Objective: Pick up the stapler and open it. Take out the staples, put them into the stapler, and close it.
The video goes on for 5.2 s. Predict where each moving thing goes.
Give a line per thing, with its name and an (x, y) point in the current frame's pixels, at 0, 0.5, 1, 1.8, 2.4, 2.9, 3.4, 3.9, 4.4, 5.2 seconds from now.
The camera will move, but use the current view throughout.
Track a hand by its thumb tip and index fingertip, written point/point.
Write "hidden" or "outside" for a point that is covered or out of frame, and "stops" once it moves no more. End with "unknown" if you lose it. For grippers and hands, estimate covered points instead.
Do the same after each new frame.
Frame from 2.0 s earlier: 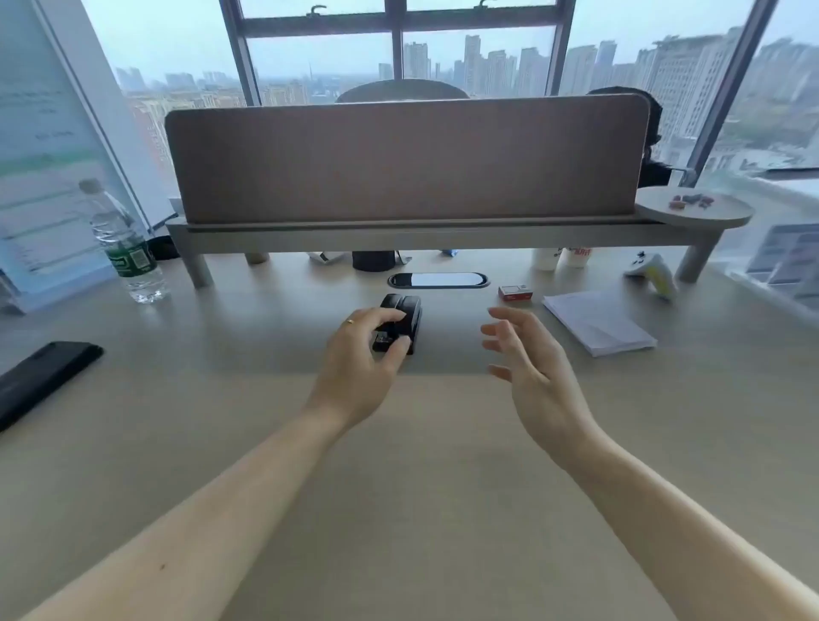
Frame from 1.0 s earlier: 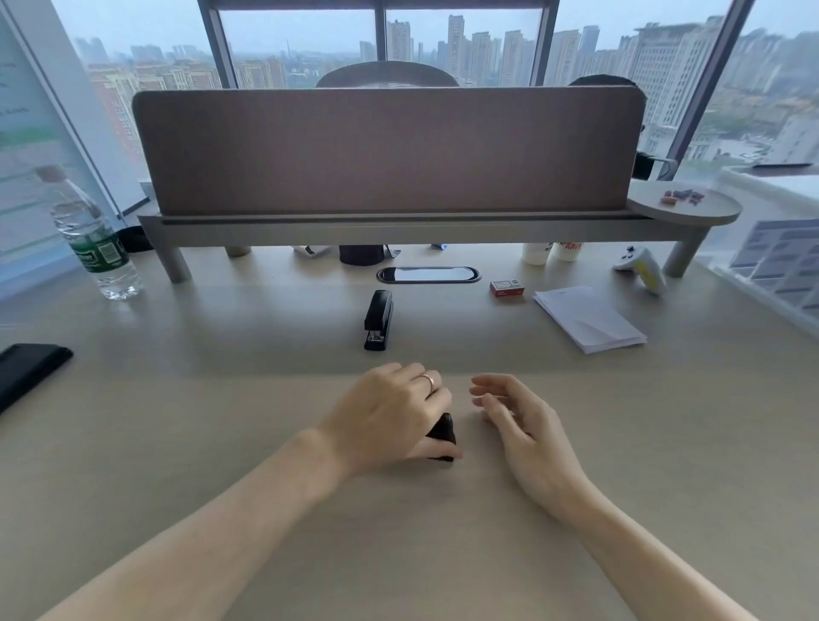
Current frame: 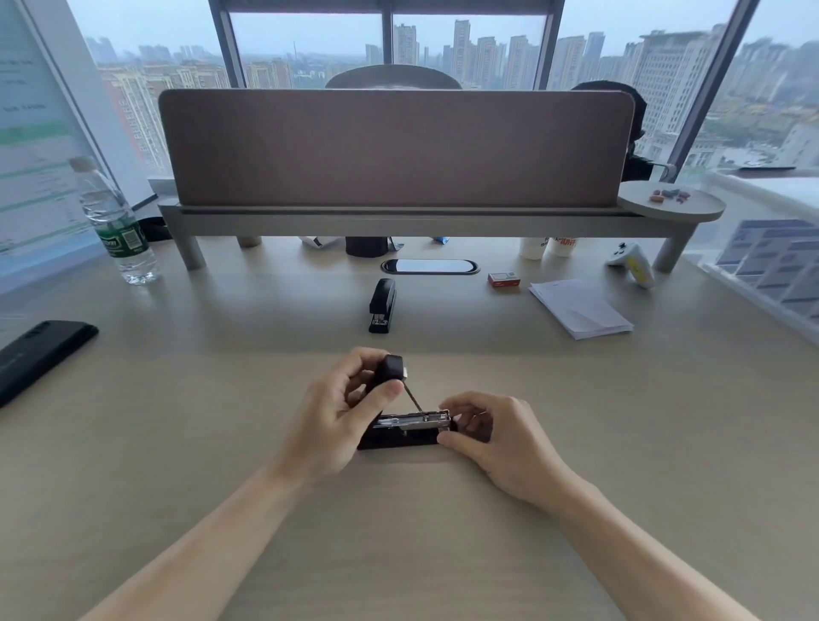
red and white staple box: (504, 279) (504, 279) (504, 279) (496, 280) (489, 292) (452, 344) (446, 378) (441, 379) (429, 376) (432, 379)
left hand: (400, 382)/(400, 370) (303, 395)/(305, 386) (320, 416)/(307, 388) (351, 400)/(322, 402) (351, 397)/(317, 402) (353, 406)/(321, 406) (338, 350)/(337, 361) (406, 392)/(409, 359) (422, 389)/(421, 367) (408, 392)/(407, 368)
right hand: (440, 438)/(442, 416) (441, 440)/(442, 417) (442, 439)/(441, 415) (500, 292)/(497, 268) (512, 304)/(492, 286) (464, 351)/(452, 330) (467, 394)/(462, 357) (447, 393)/(447, 360) (443, 390)/(439, 361) (444, 391)/(436, 366)

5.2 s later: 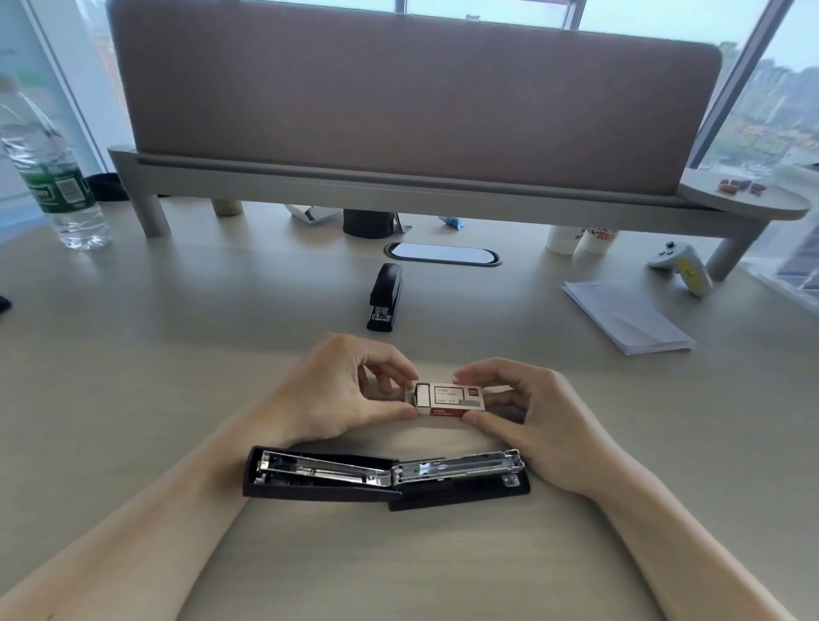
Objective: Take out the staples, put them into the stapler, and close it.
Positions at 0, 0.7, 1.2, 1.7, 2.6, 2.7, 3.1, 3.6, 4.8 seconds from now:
black stapler: (416, 479) (416, 479) (416, 479) (416, 479) (416, 479) (416, 479) (457, 479) (460, 481) (472, 477)
red and white staple box: (450, 399) (455, 403) (456, 402) (470, 412) stops
strip of silver staples: hidden hidden (422, 397) (427, 351) (491, 433) (499, 439) (491, 463) stops
left hand: (417, 416)/(418, 382) (431, 413)/(422, 390) (425, 406)/(413, 389) (427, 356)/(438, 333) (492, 443)/(500, 432) (491, 448)/(501, 444) (485, 461)/(496, 455) (482, 464)/(495, 461) (482, 481)/(482, 471)
right hand: (465, 416)/(457, 381) (469, 417)/(459, 382) (470, 414)/(460, 386) (503, 381)/(493, 363) (498, 448)/(490, 433) (499, 452)/(493, 432) (508, 479)/(512, 412) (507, 476)/(509, 414) (508, 481)/(513, 424)

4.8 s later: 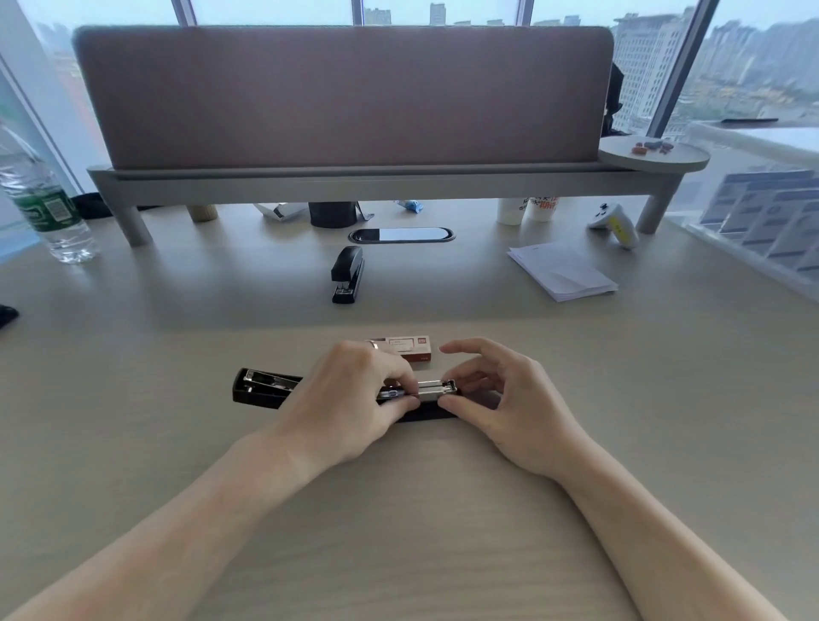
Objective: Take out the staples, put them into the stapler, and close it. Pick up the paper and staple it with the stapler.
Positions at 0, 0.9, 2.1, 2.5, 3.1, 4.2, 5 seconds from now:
black stapler: (417, 402) (389, 402) (415, 389) (423, 390) (414, 375) (407, 389) (410, 390)
strip of silver staples: (430, 388) (413, 391) hidden hidden hidden hidden hidden
small white sheet of paper: (562, 270) (562, 270) (562, 270) (562, 270) (553, 268) (504, 387) (519, 393)
left hand: (419, 398)/(419, 391) (322, 378)/(321, 355) (439, 400)/(440, 360) (428, 380)/(431, 365) (426, 378)/(431, 358) (425, 384)/(428, 358) (424, 385)/(428, 363)
right hand: (442, 398)/(441, 352) (441, 402)/(441, 353) (451, 356)/(446, 332) (457, 355)/(448, 327) (542, 289)/(568, 282) (510, 439)/(508, 421) (517, 361)/(516, 342)

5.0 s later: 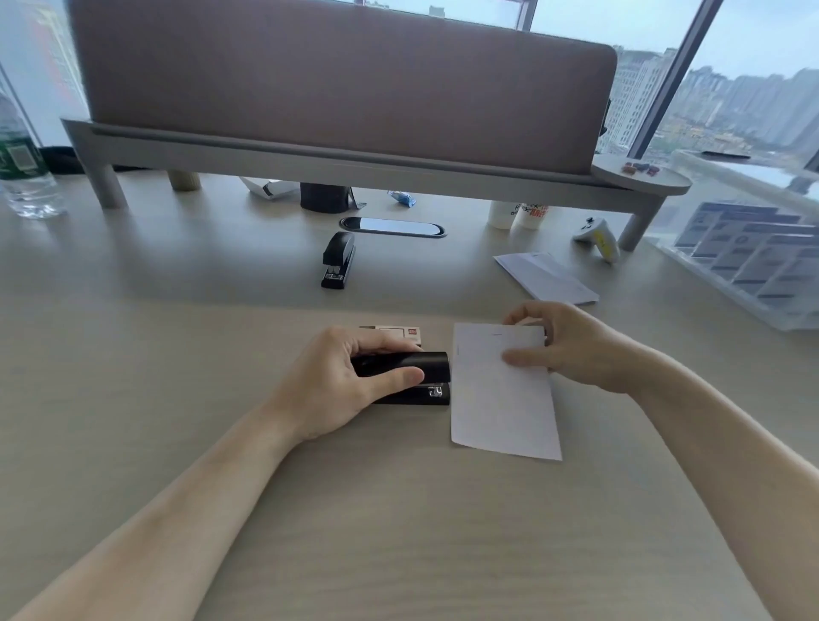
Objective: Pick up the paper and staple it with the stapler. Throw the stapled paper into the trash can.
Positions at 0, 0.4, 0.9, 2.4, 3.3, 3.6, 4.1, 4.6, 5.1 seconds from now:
black stapler: (403, 376) (401, 377) (402, 381) (405, 397) (405, 402) (402, 392) (397, 388) stops
small white sheet of paper: (504, 389) (493, 398) (486, 404) (489, 409) (491, 409) (493, 406) (532, 364) (452, 377) (409, 286)
left hand: (417, 373)/(421, 352) (417, 376)/(423, 355) (415, 342)/(420, 343) (460, 319)/(447, 296) (464, 317)/(457, 303) (459, 304)/(447, 296) (463, 298)/(447, 316) (420, 341)/(414, 352) (339, 314)/(372, 295)
right hand: (505, 358)/(505, 340) (496, 365)/(490, 338) (486, 365)/(483, 332) (486, 365)/(482, 332) (486, 365)/(484, 332) (488, 366)/(484, 336) (554, 333)/(563, 315) (495, 348)/(499, 337) (465, 316)/(460, 311)

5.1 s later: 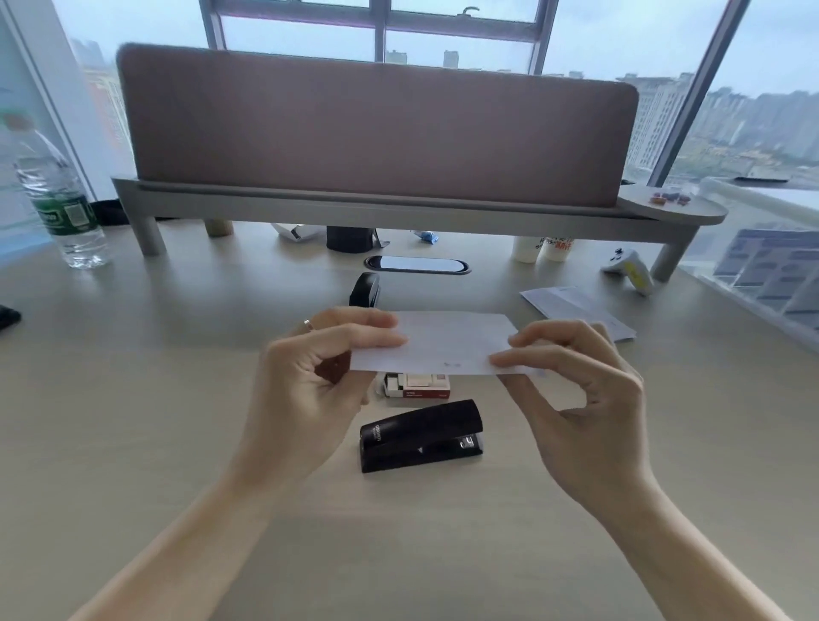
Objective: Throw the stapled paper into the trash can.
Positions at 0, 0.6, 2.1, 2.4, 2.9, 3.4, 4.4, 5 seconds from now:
small white sheet of paper: (442, 343) (458, 338) (458, 339) (473, 350) (502, 355) hidden outside outside
left hand: (368, 365)/(402, 349) (437, 390)/(428, 346) (455, 372)/(427, 334) (445, 374)/(418, 294) (438, 349)/(450, 351) outside outside outside
right hand: (499, 367)/(495, 364) (477, 369)/(500, 329) (475, 376)/(495, 341) (503, 366)/(527, 331) (568, 379)/(577, 350) unknown

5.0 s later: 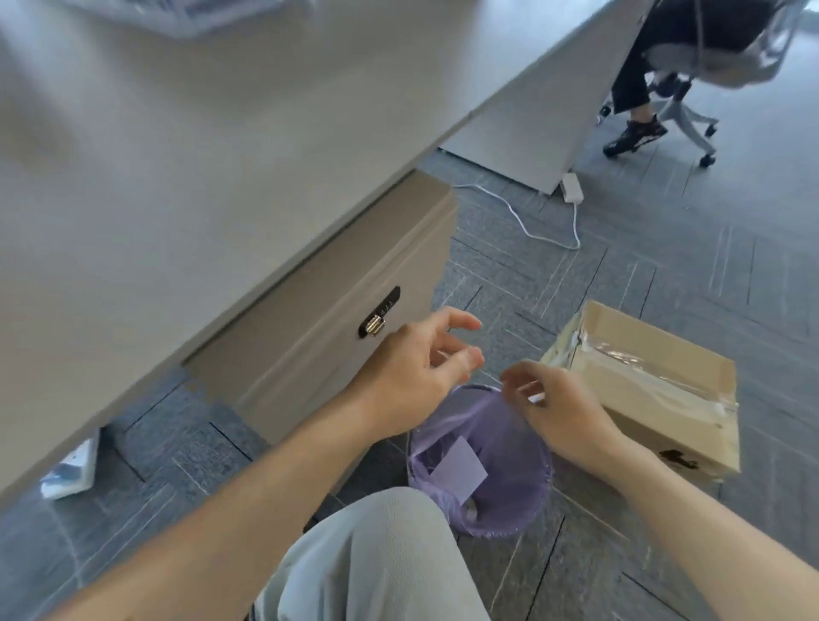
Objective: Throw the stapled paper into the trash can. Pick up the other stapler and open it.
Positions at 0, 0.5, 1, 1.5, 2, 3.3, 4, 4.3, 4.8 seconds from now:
right hand: (506, 392)/(498, 384) outside unknown

